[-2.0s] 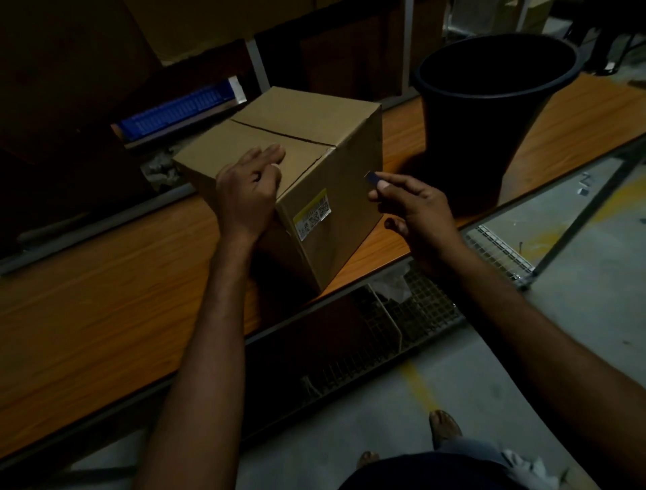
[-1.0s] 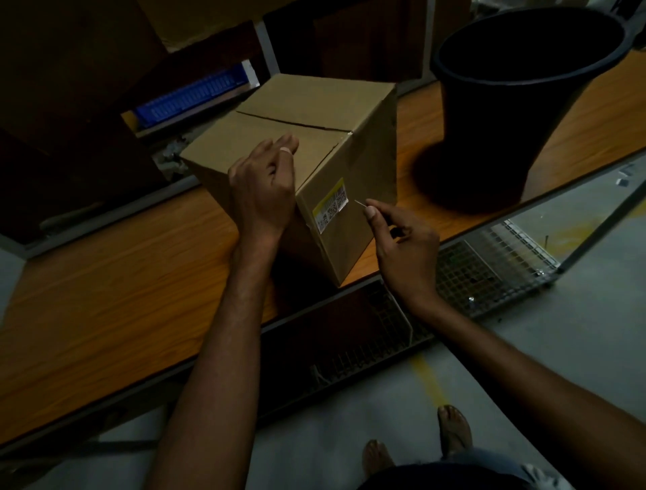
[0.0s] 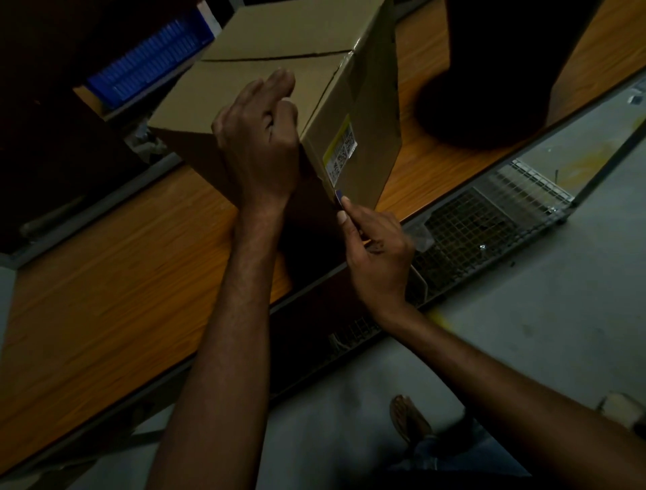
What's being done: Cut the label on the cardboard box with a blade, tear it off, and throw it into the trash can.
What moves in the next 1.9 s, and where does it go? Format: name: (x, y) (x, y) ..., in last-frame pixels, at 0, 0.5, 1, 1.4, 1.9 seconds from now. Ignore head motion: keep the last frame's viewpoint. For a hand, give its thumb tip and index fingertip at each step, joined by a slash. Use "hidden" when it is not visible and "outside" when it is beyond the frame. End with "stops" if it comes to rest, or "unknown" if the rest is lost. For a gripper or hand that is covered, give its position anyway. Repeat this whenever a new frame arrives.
small blue blade: (339, 197) (339, 193) (373, 154) (363, 165) (332, 170)
right hand: (346, 216)/(350, 198) (347, 212)/(351, 195) (382, 166)/(386, 152) (371, 179)/(375, 167) (340, 186)/(347, 168)

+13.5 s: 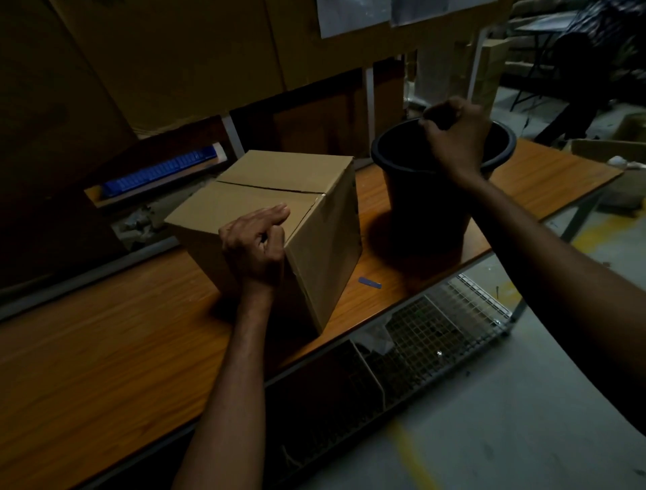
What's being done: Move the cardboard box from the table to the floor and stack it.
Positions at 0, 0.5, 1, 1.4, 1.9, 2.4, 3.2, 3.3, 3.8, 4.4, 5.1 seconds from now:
right hand: (422, 123)/(424, 115) (304, 284)/(308, 253) (304, 274)/(313, 244) (310, 277)/(321, 253) (309, 265)/(321, 241) (298, 278)/(307, 249) (307, 272)/(318, 249) (311, 260)/(321, 238) (302, 264)/(311, 236) (303, 276)/(314, 249) (316, 262)/(328, 243)

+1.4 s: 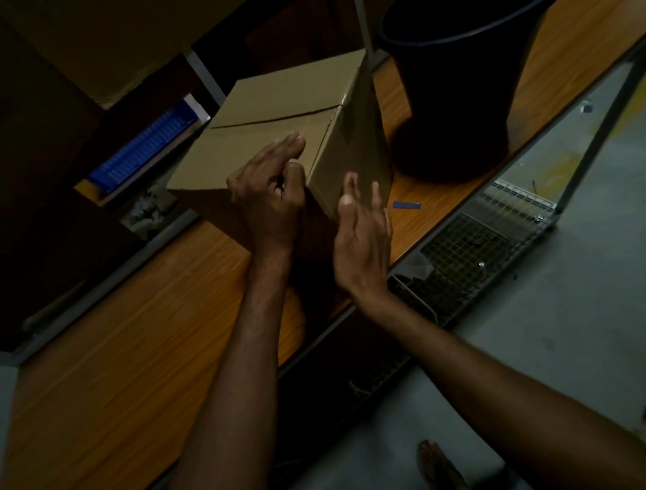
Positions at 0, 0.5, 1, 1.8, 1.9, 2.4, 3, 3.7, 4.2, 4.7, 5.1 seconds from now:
brown cardboard box: (300, 154) (300, 153) (296, 157) (292, 161) (290, 161) (289, 162) (293, 160) (293, 159) (302, 166) (300, 173) (295, 172)
left hand: (288, 158)/(294, 138) (288, 157)/(296, 139) (288, 157)/(297, 138) (290, 160)/(297, 139) (290, 158)/(298, 139) (289, 157)/(298, 137) (289, 157)/(296, 138) (289, 157)/(297, 138) (269, 167)/(283, 143) (217, 182)/(226, 156) (222, 168)/(192, 166)
right hand: (345, 210)/(349, 181) (341, 196)/(346, 165) (333, 214)/(333, 178) (341, 205)/(345, 176) (342, 189)/(346, 162) (334, 196)/(333, 161) (338, 211)/(340, 177) (347, 192)/(354, 167) (373, 117)/(359, 116) (299, 92)/(299, 76) (285, 103)/(264, 84)

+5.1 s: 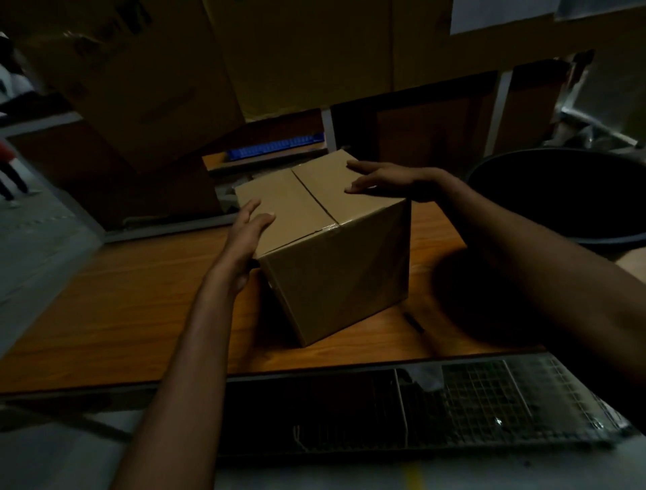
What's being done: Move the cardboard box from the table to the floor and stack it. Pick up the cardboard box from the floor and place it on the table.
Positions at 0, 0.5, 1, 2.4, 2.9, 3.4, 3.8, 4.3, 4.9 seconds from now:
brown cardboard box: (328, 242) (260, 260) (166, 283) outside outside outside outside outside outside

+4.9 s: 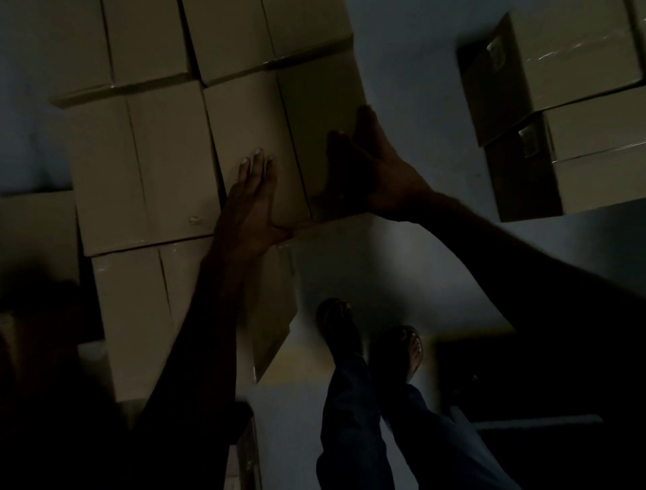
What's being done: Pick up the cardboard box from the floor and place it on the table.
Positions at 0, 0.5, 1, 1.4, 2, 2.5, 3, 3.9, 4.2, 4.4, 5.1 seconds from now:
taped cardboard box with label: (575, 157) (575, 157) (575, 157) (575, 157) (575, 157) (570, 182) (542, 214) (554, 210) (574, 213) (610, 214) outside
left hand: (293, 232)/(268, 158) (317, 196)/(292, 147) (499, 172)/(511, 135) (560, 161)/(577, 137) (545, 162)/(567, 138) (553, 183)/(574, 155) (530, 211)/(553, 178) (584, 187)/(585, 152) outside outside outside
right hand: (336, 188)/(342, 128) (403, 171)/(417, 140) (584, 239)/(609, 215) (610, 221)/(633, 200) (558, 219)/(570, 190) (603, 216)/(621, 219) (580, 246)/(596, 251) (612, 226)/(645, 230) outside outside outside

